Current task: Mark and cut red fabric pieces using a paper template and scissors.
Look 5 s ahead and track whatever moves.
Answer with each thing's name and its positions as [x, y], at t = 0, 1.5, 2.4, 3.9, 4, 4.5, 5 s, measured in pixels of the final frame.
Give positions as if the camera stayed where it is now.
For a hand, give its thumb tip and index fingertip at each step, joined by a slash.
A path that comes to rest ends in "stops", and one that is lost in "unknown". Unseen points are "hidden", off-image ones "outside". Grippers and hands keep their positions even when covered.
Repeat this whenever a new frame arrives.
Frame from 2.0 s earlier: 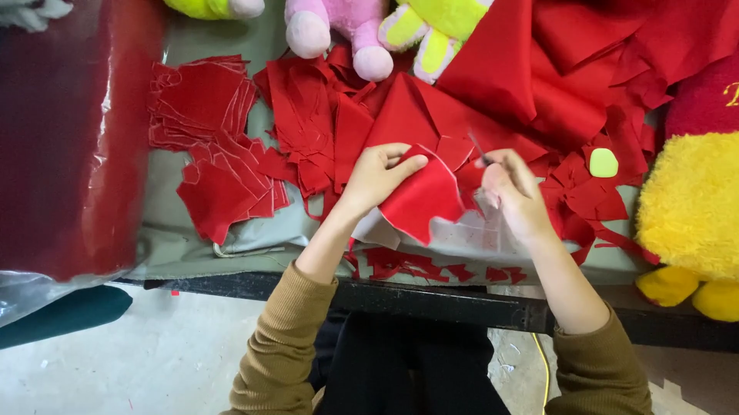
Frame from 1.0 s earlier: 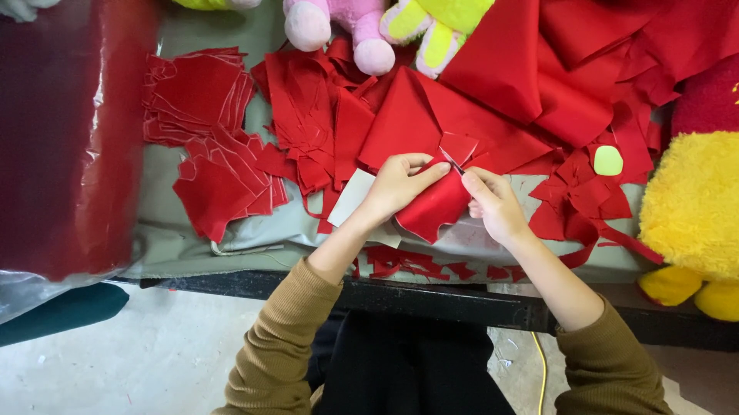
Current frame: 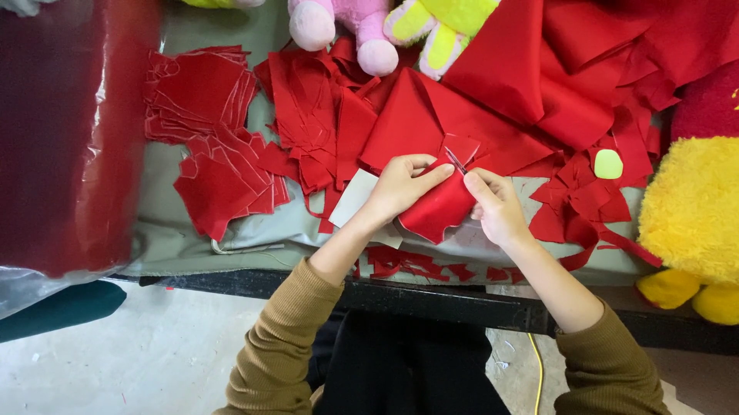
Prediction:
black thread snips: [460, 165] [480, 157] [509, 157] [538, 155] [535, 155] [528, 158] [497, 170]
red fabric piece with chalk outline: [439, 204] [437, 197] [441, 182] [437, 144] [437, 144] [442, 151] [461, 194]
left hand: [451, 167]/[452, 172] [446, 165]/[448, 167] [435, 152]/[436, 156] [423, 146]/[421, 129] [424, 146]/[423, 129] [429, 150]/[428, 136] [417, 135]/[460, 153]
right hand: [462, 172]/[460, 190] [490, 166]/[482, 185] [513, 161]/[496, 178] [553, 155]/[511, 157] [551, 156]/[509, 159] [538, 163]/[502, 162] [493, 181]/[489, 172]

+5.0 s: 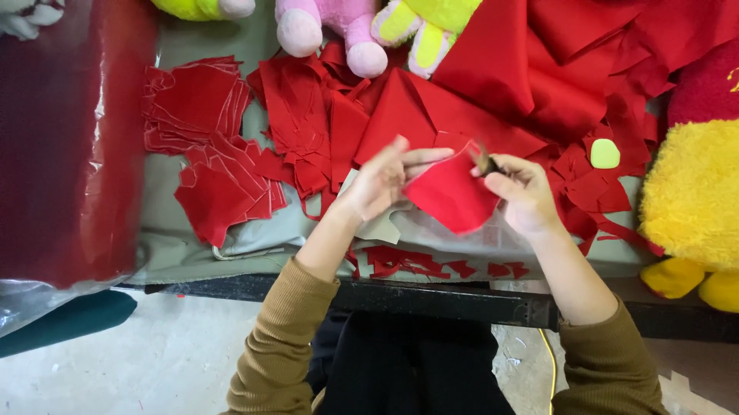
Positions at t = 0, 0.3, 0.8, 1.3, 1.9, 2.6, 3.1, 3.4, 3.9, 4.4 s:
black thread snips: [488, 165] [462, 169] [459, 171] stops
red fabric piece with chalk outline: [453, 191] [446, 201] [429, 208] stops
left hand: [403, 134]/[449, 150] [452, 182]/[452, 168] [447, 169]/[449, 170] stops
right hand: [485, 177]/[480, 167] [469, 176]/[452, 177] [469, 172]/[461, 189] [463, 178]/[457, 194] [464, 178]/[456, 193] [463, 178]/[457, 194] [462, 177]/[458, 194] stops

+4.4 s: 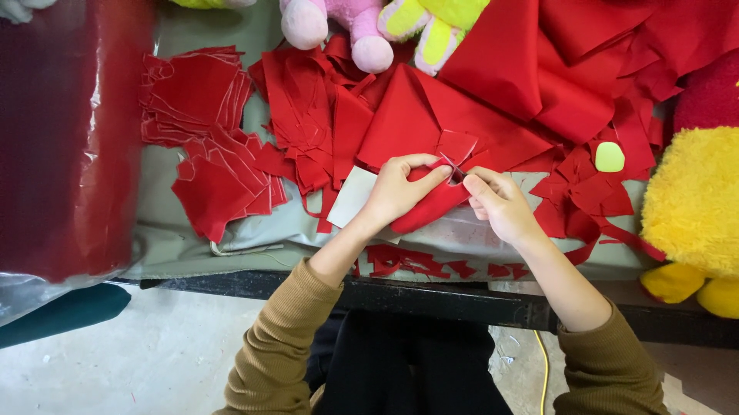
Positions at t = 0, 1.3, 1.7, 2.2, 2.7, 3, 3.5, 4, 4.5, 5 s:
black thread snips: [458, 171] [505, 171] [513, 163] [509, 159] [521, 157] [517, 152] [451, 183] [452, 188] stops
red fabric piece with chalk outline: [433, 203] [441, 184] [447, 179] [441, 160] [446, 161] [416, 132] [399, 120] [406, 128] stops
left hand: [451, 171]/[450, 166] [426, 147]/[438, 146] [456, 179]/[457, 159] [417, 130]/[426, 135] [449, 184]/[450, 163] [420, 147]/[420, 137] [421, 159]/[415, 143] [437, 164]/[430, 147] [442, 170]/[439, 166] [440, 168]/[439, 171]
right hand: [467, 173]/[467, 196] [472, 176]/[480, 169] [478, 172]/[485, 169] [481, 165]/[483, 171] [487, 162]/[489, 162] [514, 158]/[489, 165] [441, 197]/[432, 192] [446, 197]/[435, 206] stops

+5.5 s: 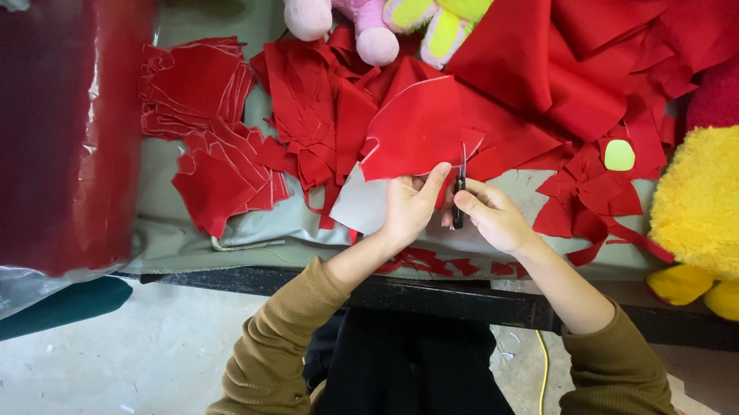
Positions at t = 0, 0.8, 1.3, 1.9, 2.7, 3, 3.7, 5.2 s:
black thread snips: [461, 186] [463, 184] [462, 186] [462, 186] [475, 172] [518, 150] [550, 149] [532, 153]
red fabric piece with chalk outline: [416, 129] [415, 128] [419, 131] [419, 131] [415, 130] [431, 135] [450, 146] [448, 142]
left hand: [444, 166]/[445, 175] [444, 164]/[433, 143] [449, 167]/[440, 148] [449, 166]/[444, 157] [444, 165]/[433, 142] [444, 171]/[436, 146] [449, 171]/[447, 142] [444, 148]/[440, 137]
right hand: [453, 192]/[442, 205] [458, 189]/[447, 200] [457, 191]/[445, 203] [456, 191]/[445, 204] [470, 176]/[456, 181] [499, 164]/[485, 161] [514, 155]/[510, 156] [497, 159]/[499, 168]

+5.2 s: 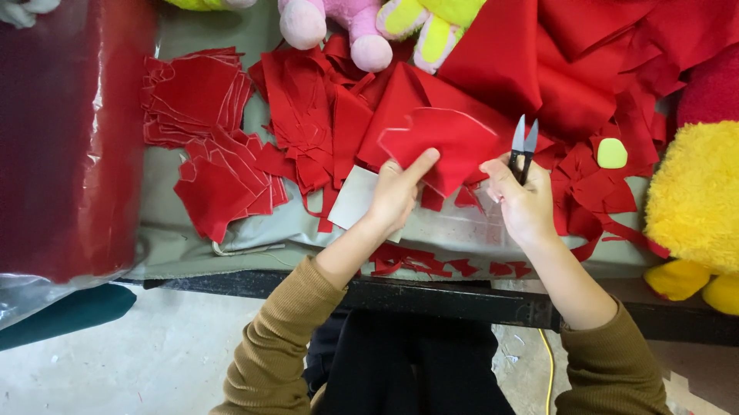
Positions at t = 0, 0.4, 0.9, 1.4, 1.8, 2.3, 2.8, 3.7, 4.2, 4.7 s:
black thread snips: [522, 153] [520, 151] [526, 146] [499, 162] [523, 147] [494, 157] [501, 159] [554, 148] [570, 141] [534, 141]
red fabric piece with chalk outline: [440, 145] [417, 135] [387, 120] [432, 147] [410, 134] [424, 142] [423, 141] [453, 158] [425, 134] [448, 148]
left hand: [436, 151]/[432, 140] [411, 139]/[402, 128] [385, 122]/[372, 110] [428, 150]/[417, 133] [404, 137]/[392, 123] [419, 146]/[407, 132] [418, 148]/[405, 131] [446, 168]/[437, 147] [419, 141]/[406, 123] [440, 153]/[429, 130]
right hand: [488, 160]/[490, 169] [486, 161]/[484, 167] [501, 152]/[492, 167] [467, 174]/[465, 171] [496, 152]/[489, 167] [468, 176]/[463, 168] [466, 174]/[467, 172] [515, 149]/[513, 157] [531, 140]/[526, 150] [510, 143]/[509, 169]

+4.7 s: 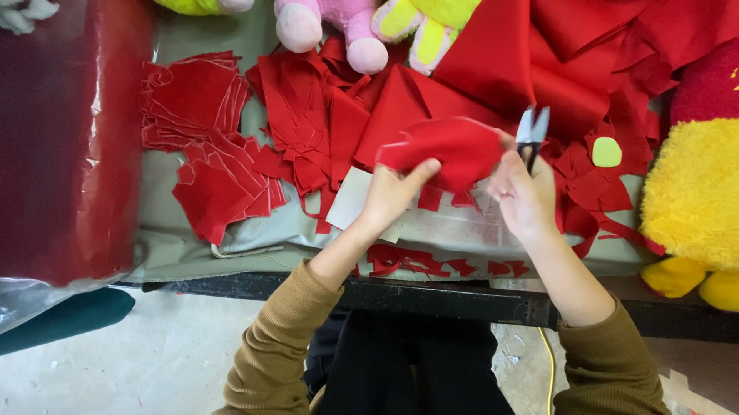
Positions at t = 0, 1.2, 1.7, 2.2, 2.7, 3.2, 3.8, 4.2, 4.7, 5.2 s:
black thread snips: [530, 143] [538, 153] [525, 142] [518, 142] [515, 141] [511, 131] [489, 145] [467, 193] [520, 134] [542, 125]
red fabric piece with chalk outline: [445, 150] [479, 147] [374, 129] [283, 131] [219, 150] [221, 157] stops
large red fabric sheet: [446, 104] [446, 104] [446, 104] [446, 104] [446, 104] [446, 104] [446, 104] [461, 128] [444, 142] [483, 150]
left hand: [438, 155]/[426, 132] [446, 170]/[437, 138] [367, 129]/[373, 114] [295, 142]/[289, 88] [211, 154]/[157, 145] [258, 102]/[209, 93] [459, 124]/[431, 117] [447, 93]/[396, 98] [403, 93]/[406, 83] [488, 195]/[499, 144]
right hand: [506, 144]/[506, 171] [500, 160]/[497, 166] [500, 148]/[487, 144] [494, 150]/[482, 146] [492, 150]/[480, 149] [499, 143]/[484, 134] [472, 163]/[494, 141] [446, 185]/[461, 184] [482, 143]/[499, 141] [504, 140]/[522, 136]

